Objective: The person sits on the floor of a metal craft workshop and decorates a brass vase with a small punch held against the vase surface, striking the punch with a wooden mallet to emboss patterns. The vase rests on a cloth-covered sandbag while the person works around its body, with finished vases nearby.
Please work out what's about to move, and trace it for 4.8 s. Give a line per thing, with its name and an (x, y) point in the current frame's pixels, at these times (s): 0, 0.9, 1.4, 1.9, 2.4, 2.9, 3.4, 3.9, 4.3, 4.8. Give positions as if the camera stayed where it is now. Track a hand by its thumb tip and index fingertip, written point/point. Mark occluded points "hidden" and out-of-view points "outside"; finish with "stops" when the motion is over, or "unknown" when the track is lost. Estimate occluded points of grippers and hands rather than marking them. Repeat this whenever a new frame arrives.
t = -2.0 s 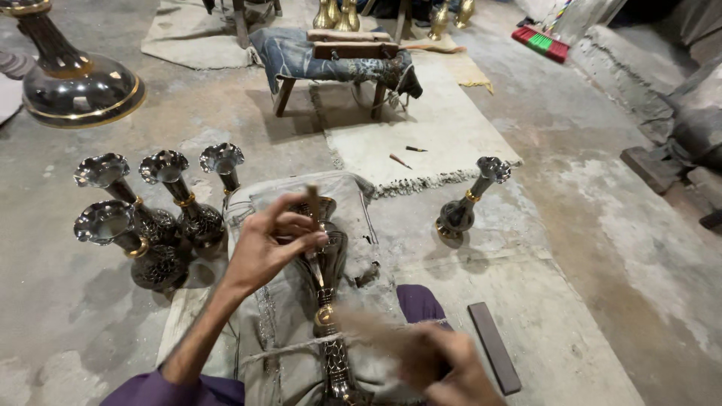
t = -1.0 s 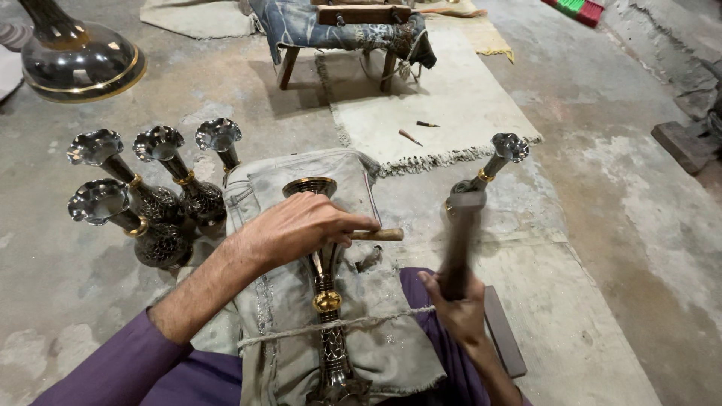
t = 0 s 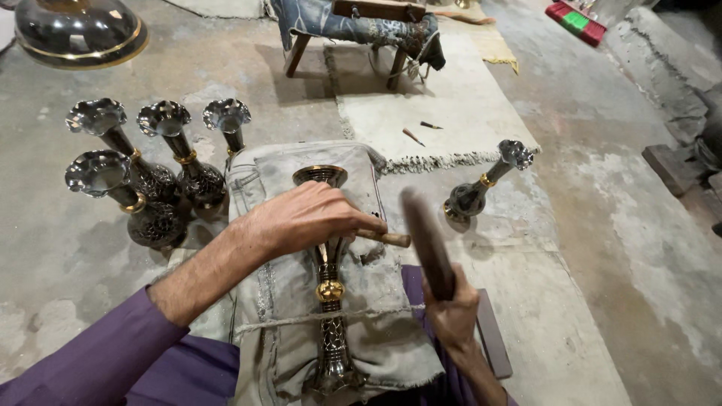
flat wooden mallet stick: (429, 248) (456, 247) (446, 232) (449, 210) (491, 140) (399, 160) (364, 162) (377, 165) (406, 172) (420, 212)
small punch with wooden handle: (378, 237) (377, 227) (377, 222) (372, 213) (336, 200) (331, 202) (313, 211) (318, 209) (324, 204) (371, 212)
left hand: (354, 229)/(385, 224) (350, 226)/(386, 214) (351, 230)/(380, 212) (350, 229)/(368, 202) (333, 220)/(333, 183) (331, 222)/(329, 187) (324, 224)/(311, 200) (324, 225)/(313, 193) (331, 221)/(325, 188) (353, 230)/(368, 200)
right hand: (425, 276)/(431, 273) (460, 269)/(478, 251) (461, 269)/(480, 239) (479, 250)/(486, 214) (484, 211)/(519, 154) (458, 196)/(430, 151) (432, 179)/(385, 137) (447, 186)/(416, 138) (454, 200)/(440, 150) (458, 252)/(453, 213)

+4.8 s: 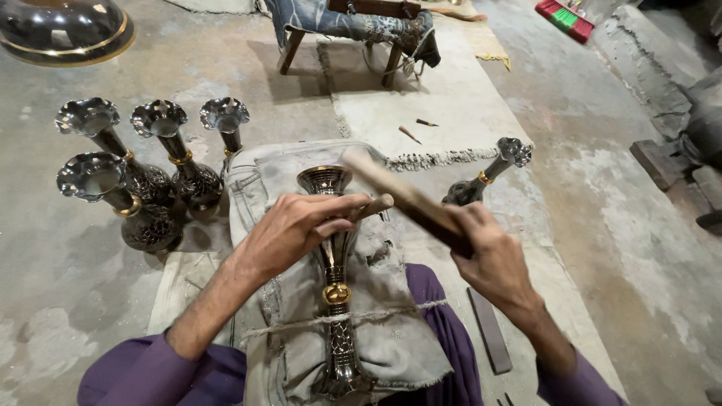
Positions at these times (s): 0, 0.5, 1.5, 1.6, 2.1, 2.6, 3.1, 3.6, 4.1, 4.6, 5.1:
flat wooden mallet stick: (417, 209) (429, 213) (439, 235) (504, 255) (480, 273) (472, 229) (439, 190) (399, 168) (381, 172) (420, 187) (416, 188)
small punch with wooden handle: (369, 210) (372, 214) (380, 233) (380, 238) (383, 247) (359, 222) (333, 215) (313, 213) (298, 217) (340, 212) (339, 217)
left hand: (351, 229)/(367, 197) (350, 233)/(369, 206) (348, 231)/(385, 218) (344, 230)/(390, 221) (335, 236)/(386, 229) (342, 236)/(360, 212) (330, 230)/(333, 199) (325, 229)/(312, 196) (316, 230)/(299, 207) (333, 230)/(335, 196) (332, 233)/(338, 201)
right hand: (455, 248)/(450, 210) (463, 244)/(467, 217) (463, 263)/(474, 240) (462, 264)/(474, 244) (459, 266)/(467, 252) (465, 240)/(469, 215) (476, 202)/(457, 168) (435, 169)/(394, 139) (406, 164)/(360, 140) (449, 202)/(424, 160) (457, 206)/(452, 173)

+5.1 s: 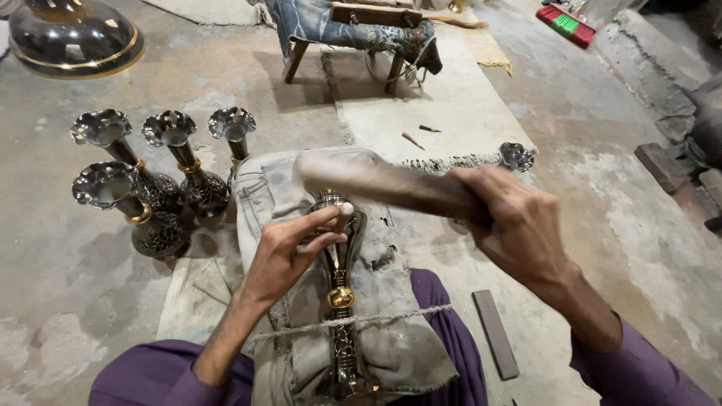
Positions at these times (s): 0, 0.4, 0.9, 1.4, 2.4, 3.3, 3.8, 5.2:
flat wooden mallet stick: (417, 192) (424, 217) (420, 255) (427, 352) (468, 269) (427, 219) (412, 202) (420, 211)
small punch with wooden handle: (342, 221) (353, 228) (346, 233) (244, 229) (357, 212) (364, 220) (356, 214) (358, 215)
left hand: (335, 237)/(341, 205) (341, 243)/(353, 218) (330, 245)/(345, 225) (262, 246)/(244, 217) (344, 230)/(359, 200) (346, 237)/(362, 214) (345, 234)/(350, 202) (345, 235)/(353, 206)
right hand: (459, 209)/(453, 177) (465, 231)/(467, 203) (454, 271)/(453, 250) (368, 385)/(347, 376) (402, 308)/(411, 296) (459, 251)/(467, 211) (458, 230)/(457, 183) (461, 245)/(460, 201)

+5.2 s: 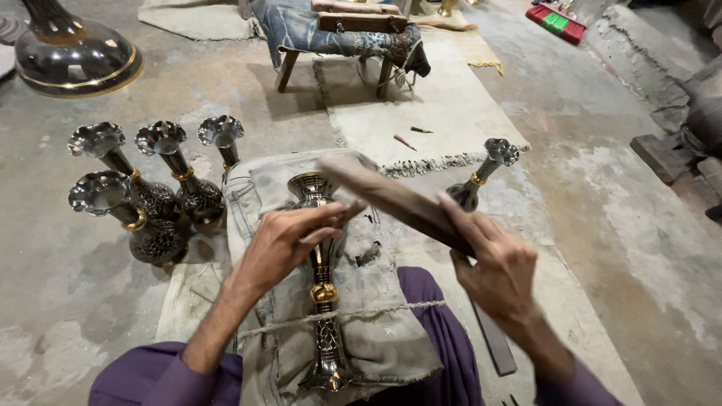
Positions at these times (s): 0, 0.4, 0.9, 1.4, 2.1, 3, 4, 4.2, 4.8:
flat wooden mallet stick: (408, 210) (432, 216) (408, 236) (416, 242) (414, 223) (369, 159) (348, 182) (352, 179) (343, 170)
small punch with wooden handle: (347, 215) (344, 202) (366, 221) (365, 229) (359, 217) (319, 203) (302, 214) (308, 214) (297, 213)
left hand: (335, 235)/(343, 207) (334, 224)/(346, 191) (347, 235)/(369, 212) (346, 233)/(369, 217) (342, 231)/(361, 204) (325, 219)/(318, 191) (320, 227)/(300, 204) (324, 227)/(309, 206) (317, 224)/(294, 205)
right hand: (451, 243)/(445, 199) (438, 271)/(450, 223) (426, 283)/(429, 252) (428, 281)/(439, 259) (444, 263)/(453, 235) (433, 193)/(404, 144) (401, 169)/(353, 153) (398, 170)/(352, 146) (406, 173)/(365, 140)

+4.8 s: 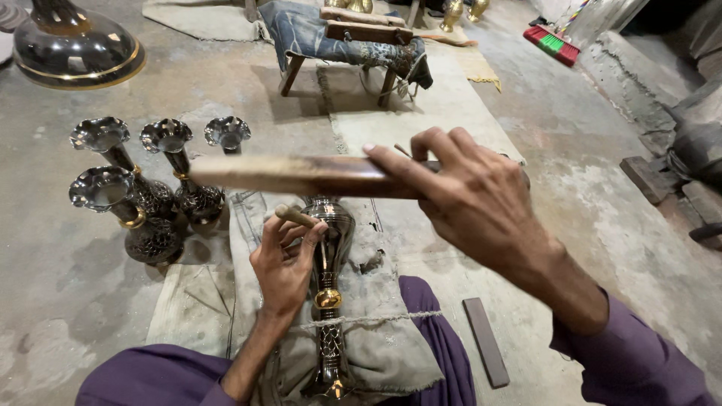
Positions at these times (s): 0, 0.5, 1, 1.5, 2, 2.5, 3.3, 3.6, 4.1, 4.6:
flat wooden mallet stick: (352, 177) (318, 181) (321, 172) (354, 157) (431, 172) (466, 194) (451, 268) (418, 202) (398, 215) (455, 173)
small punch with wooden handle: (300, 218) (303, 219) (305, 214) (320, 209) (350, 218) (363, 225) (339, 216) (347, 219) (350, 223) (348, 228)
left hand: (320, 229)/(297, 209) (321, 230)/(300, 207) (319, 228)/(302, 204) (323, 229)/(319, 197) (336, 238)/(344, 207) (342, 242)/(359, 216) (327, 239)/(335, 205) (332, 241)/(345, 206) (335, 244)/(348, 217) (334, 245)/(345, 215)
right hand: (413, 182)/(376, 148) (396, 176)/(353, 152) (400, 181)/(368, 153) (418, 193)/(400, 161) (438, 236)/(440, 192) (441, 244)/(448, 216) (386, 325)/(391, 313) (430, 276)/(445, 241) (443, 255)/(440, 213) (450, 247)/(474, 200)

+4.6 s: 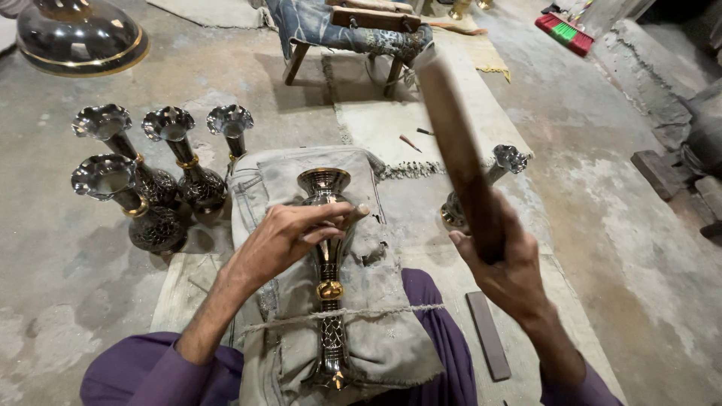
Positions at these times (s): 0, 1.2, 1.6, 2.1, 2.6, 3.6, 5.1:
flat wooden mallet stick: (463, 164) (366, 174) (336, 171) (371, 190) (364, 161) (356, 179) (433, 248)
small punch with wooden handle: (352, 219) (316, 207) (301, 217) (307, 215) (308, 216) (325, 207) (339, 206)
left hand: (338, 236)/(349, 205) (321, 228)/(315, 196) (319, 230)/(300, 209) (320, 228)/(307, 207) (320, 231)/(302, 202) (327, 228)/(322, 196) (332, 226)/(349, 199)
right hand: (456, 239)/(482, 192) (440, 194)/(395, 150) (402, 171)/(351, 146) (434, 190)/(383, 152) (439, 188)/(403, 150) (443, 210)/(409, 165) (420, 296)/(433, 275)

